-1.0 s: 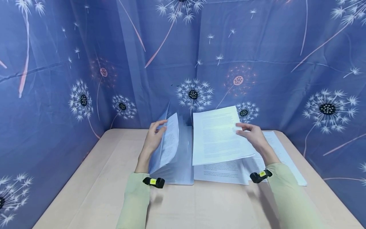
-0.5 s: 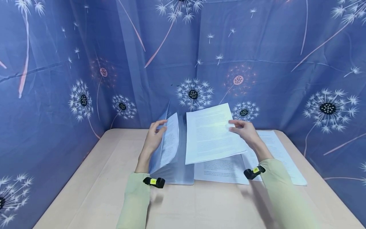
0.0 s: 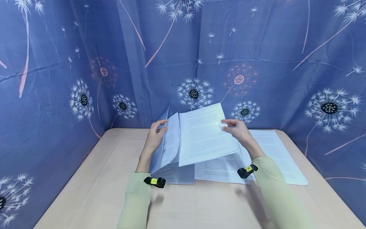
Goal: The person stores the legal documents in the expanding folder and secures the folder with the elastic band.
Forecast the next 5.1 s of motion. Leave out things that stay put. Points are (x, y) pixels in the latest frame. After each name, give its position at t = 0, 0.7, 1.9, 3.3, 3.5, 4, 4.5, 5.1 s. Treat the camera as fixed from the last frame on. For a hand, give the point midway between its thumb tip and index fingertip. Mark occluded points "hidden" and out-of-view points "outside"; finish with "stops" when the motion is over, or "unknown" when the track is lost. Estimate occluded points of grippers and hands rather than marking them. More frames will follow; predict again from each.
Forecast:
white printed document: (205, 135) (196, 136) (187, 139) (183, 141) (181, 142) hidden hidden hidden
right hand: (224, 124) (214, 125) (199, 127) (187, 134) (185, 135) (183, 137) (193, 133) (207, 134)

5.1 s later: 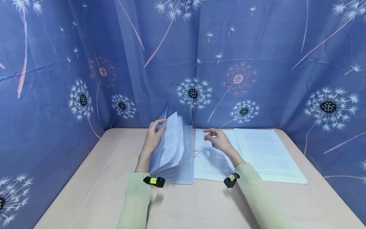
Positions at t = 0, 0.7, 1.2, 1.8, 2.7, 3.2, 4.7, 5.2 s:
right hand: (207, 133) (227, 135) (239, 138) (254, 141) (277, 147) (285, 150) (288, 152) (287, 153)

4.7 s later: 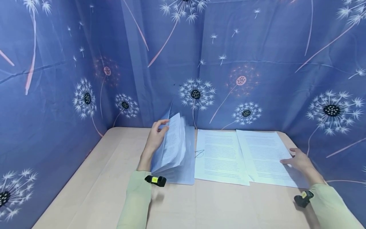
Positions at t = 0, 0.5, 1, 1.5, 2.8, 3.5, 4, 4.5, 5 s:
white printed document: (267, 157) (267, 157) (268, 157) (268, 156) (273, 145) (266, 139) (258, 139) (248, 137) (240, 136)
right hand: (290, 155) (289, 156) (289, 156) (290, 155) (299, 140) (288, 136) (280, 134) (270, 131) (261, 128)

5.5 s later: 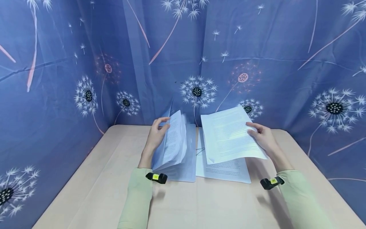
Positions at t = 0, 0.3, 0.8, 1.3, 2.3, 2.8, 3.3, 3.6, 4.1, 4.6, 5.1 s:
white printed document: (229, 135) (223, 137) (215, 139) (210, 140) (213, 140) (209, 135) (203, 136) (199, 136) (196, 138) (196, 136) (198, 135)
right hand: (250, 125) (242, 126) (232, 127) (226, 128) (230, 129) (227, 123) (220, 125) (215, 127) (208, 130) (206, 130) (210, 127)

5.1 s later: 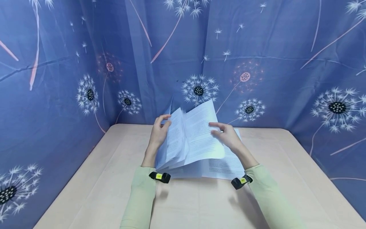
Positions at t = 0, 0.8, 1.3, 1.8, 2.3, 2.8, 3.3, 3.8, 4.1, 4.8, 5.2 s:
white printed document: (200, 134) (194, 138) (192, 140) (191, 141) (190, 141) (189, 142) hidden hidden hidden hidden hidden
right hand: (212, 127) (204, 128) (200, 131) (197, 135) (196, 137) (193, 138) (196, 139) (207, 137) (212, 137) (224, 139) (232, 142)

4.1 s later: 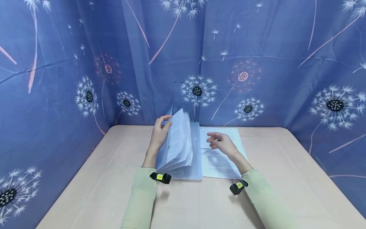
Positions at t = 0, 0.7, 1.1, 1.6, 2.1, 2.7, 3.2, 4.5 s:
white printed document: (222, 154) (222, 154) (222, 154) (222, 154) (222, 154) (222, 154) (224, 151) (226, 146)
right hand: (211, 137) (223, 138) (231, 141) (239, 144) (243, 145) (242, 145) (238, 147) (243, 141)

